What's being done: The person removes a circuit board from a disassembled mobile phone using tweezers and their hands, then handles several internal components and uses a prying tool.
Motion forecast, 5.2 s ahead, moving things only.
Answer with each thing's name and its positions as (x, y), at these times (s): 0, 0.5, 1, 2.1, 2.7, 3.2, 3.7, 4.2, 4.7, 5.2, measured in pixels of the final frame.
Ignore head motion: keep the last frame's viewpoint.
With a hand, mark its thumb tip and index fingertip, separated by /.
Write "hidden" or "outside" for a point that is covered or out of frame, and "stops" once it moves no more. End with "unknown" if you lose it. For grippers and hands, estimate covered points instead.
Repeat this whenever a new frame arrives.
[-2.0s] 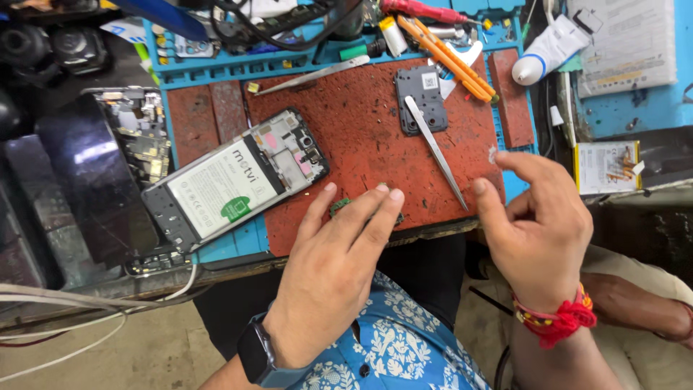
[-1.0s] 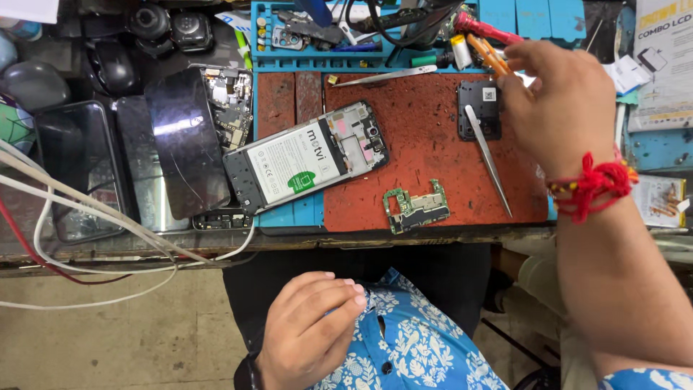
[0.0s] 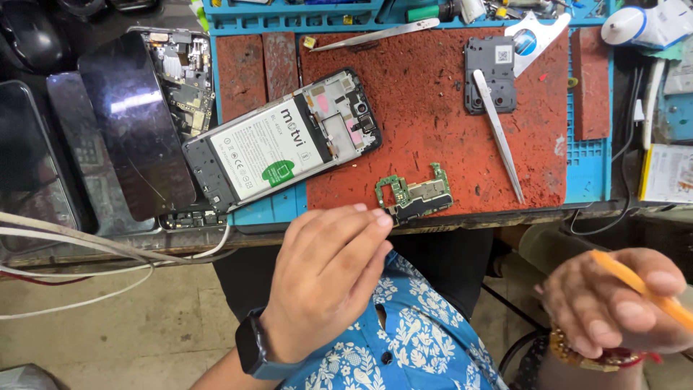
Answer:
silver metal tweezers: (498, 134) (498, 134) (498, 134) (540, 261) (516, 270) (485, 282) (483, 278) (487, 270) (485, 268) (477, 270)
orange utility knife: (648, 290) (639, 266) (559, 93) (552, 119) stops
left hand: (385, 247)/(385, 218) (399, 242)/(389, 176) (419, 261)/(404, 185) (431, 236)/(415, 181) (432, 234)/(415, 182) (433, 232)/(414, 181) (434, 233)/(414, 181) (443, 240)/(413, 179) stops
right hand: (680, 326)/(661, 287) (684, 215)/(608, 236) (543, 135)/(569, 116) (493, 245)/(526, 242) (469, 244)/(506, 235) (449, 249)/(472, 251) (451, 248)/(477, 251) (465, 251)/(489, 245) (459, 245)/(486, 246) (447, 243)/(473, 251)

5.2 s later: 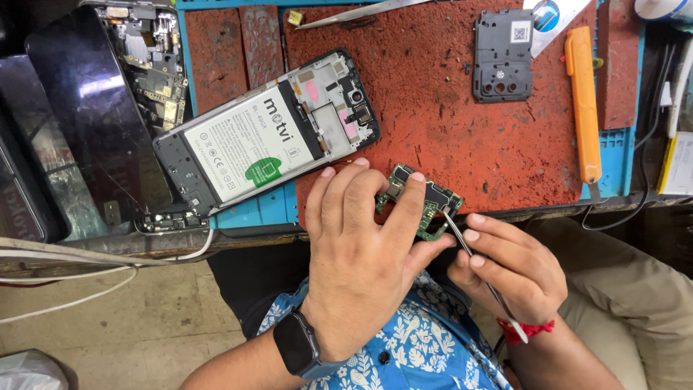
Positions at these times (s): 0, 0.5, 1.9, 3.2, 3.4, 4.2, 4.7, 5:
silver metal tweezers: (486, 277) (483, 276) (483, 278) (477, 267) (481, 268) (539, 265) (510, 250) (522, 251)
left hand: (447, 244)/(419, 180) (445, 243)/(419, 180) (448, 244)/(418, 181) (447, 238)/(416, 180) (449, 240)/(426, 179) (451, 243)/(444, 186) (447, 249)/(438, 188) (453, 250)/(435, 186)
right hand: (453, 245)/(483, 257) (452, 248)/(479, 257) (453, 246)/(485, 255) (455, 245)/(477, 255) (459, 246)/(484, 254) (509, 229)/(527, 221) (473, 210)/(481, 203) (490, 208)/(499, 208)

